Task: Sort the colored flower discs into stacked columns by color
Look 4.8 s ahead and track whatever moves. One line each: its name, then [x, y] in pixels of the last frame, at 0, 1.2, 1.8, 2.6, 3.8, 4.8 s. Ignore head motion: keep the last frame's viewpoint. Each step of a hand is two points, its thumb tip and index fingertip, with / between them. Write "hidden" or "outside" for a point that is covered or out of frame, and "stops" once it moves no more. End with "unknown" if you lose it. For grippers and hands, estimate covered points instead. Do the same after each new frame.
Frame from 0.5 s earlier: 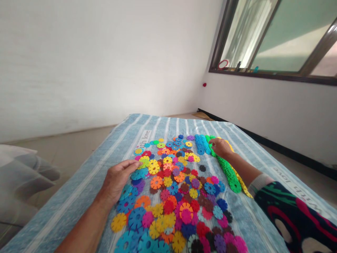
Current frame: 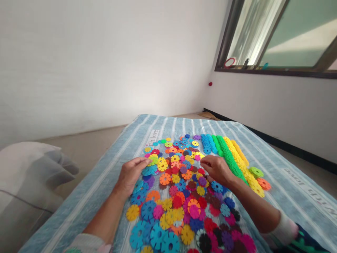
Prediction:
left hand: [151, 160]/[150, 161] [151, 161]/[151, 162] [152, 161]/[151, 161] [151, 161]/[151, 161] [154, 162]/[154, 163] [182, 180]/[185, 179]
right hand: [203, 164]/[201, 167] [169, 193]/[171, 192] [188, 172]/[187, 172] [176, 160]/[181, 158] [186, 196]/[186, 189] [222, 177]/[217, 177]

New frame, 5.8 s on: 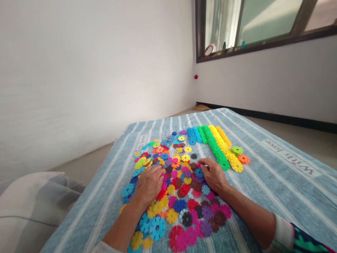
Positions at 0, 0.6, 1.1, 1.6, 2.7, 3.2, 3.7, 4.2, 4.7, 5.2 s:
blue flower disc: hidden hidden hidden hidden [185, 174] [193, 173] [200, 173] [200, 172] [186, 151] [192, 140]
left hand: [163, 175]/[165, 175] [170, 187]/[172, 180] [187, 198]/[191, 189] [181, 179]/[180, 183] [183, 179]/[180, 178] [197, 172]/[197, 175] [202, 175]/[198, 176] [202, 176]/[199, 174] [186, 151]/[185, 150] [190, 141]/[190, 139]

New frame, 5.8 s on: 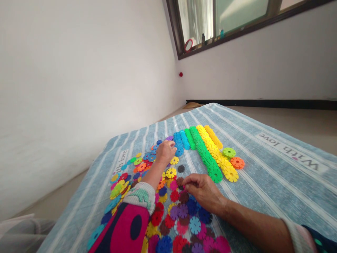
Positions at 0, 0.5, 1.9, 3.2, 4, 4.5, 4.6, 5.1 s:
bright yellow flower disc: [174, 161] [175, 159] [227, 159] hidden hidden hidden hidden hidden
bright yellow flower disc: [171, 173] [171, 173] [171, 173] [172, 172] [235, 176] [240, 186] stops
left hand: [175, 148]/[176, 146] [176, 162]/[174, 162] [221, 161]/[225, 165] [169, 173]/[170, 171] [230, 174]/[235, 174] [200, 162]/[203, 165] [180, 166]/[184, 170] [111, 217]/[115, 218]
right hand: [187, 187]/[181, 190] [187, 187]/[181, 189] [181, 193]/[177, 192] [185, 192]/[181, 198] unknown

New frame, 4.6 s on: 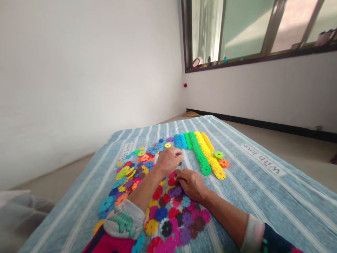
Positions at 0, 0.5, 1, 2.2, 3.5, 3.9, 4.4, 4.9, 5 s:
golden yellow flower disc: hidden hidden hidden hidden hidden [153, 223] [156, 231] stops
left hand: [180, 157]/[182, 160] [120, 190]/[121, 193] [105, 213]/[106, 208] [113, 208]/[111, 207] [110, 201]/[114, 197] stops
right hand: [181, 180]/[176, 184] [181, 183]/[178, 190] [182, 186]/[179, 189] [146, 225]/[145, 218] [133, 231]/[138, 229] [154, 222]/[153, 225] [156, 239]/[160, 233] [158, 239]/[159, 237] [158, 239]/[159, 237]

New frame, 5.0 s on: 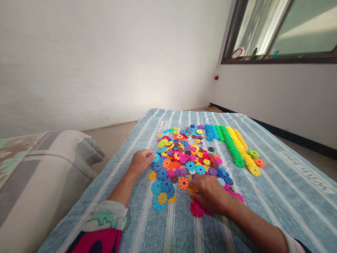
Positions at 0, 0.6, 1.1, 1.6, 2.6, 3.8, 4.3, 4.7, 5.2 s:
golden yellow flower disc: [192, 190] [193, 189] [198, 180] [249, 139] [247, 144] stops
right hand: [194, 194]/[194, 193] [195, 194]/[195, 193] [201, 183]/[201, 186] [247, 141]/[248, 142] [244, 143]/[246, 140] [243, 145]/[244, 149] [243, 146]/[246, 151] [245, 147]/[249, 153] [248, 151]/[254, 158]

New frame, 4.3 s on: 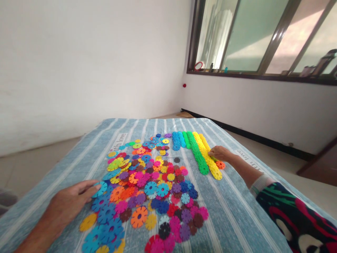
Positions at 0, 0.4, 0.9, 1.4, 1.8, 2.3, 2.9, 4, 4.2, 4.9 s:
golden yellow flower disc: [103, 250] [103, 250] [103, 250] [103, 250] [103, 250] [103, 250] [123, 238] outside [161, 198] [212, 154]
golden yellow flower disc: [120, 247] [120, 247] [120, 247] [120, 247] [120, 247] [120, 247] [120, 247] outside [160, 199] [212, 155]
orange flower disc: [221, 165] [222, 167] [226, 171] [228, 176] stops
right hand: [209, 154]/[212, 158] [211, 154]/[215, 160] [214, 159]/[219, 164] [216, 152]/[218, 158] [178, 190]/[179, 197] outside [124, 241]/[129, 242] outside [165, 200]/[164, 201] [215, 156]/[213, 155]

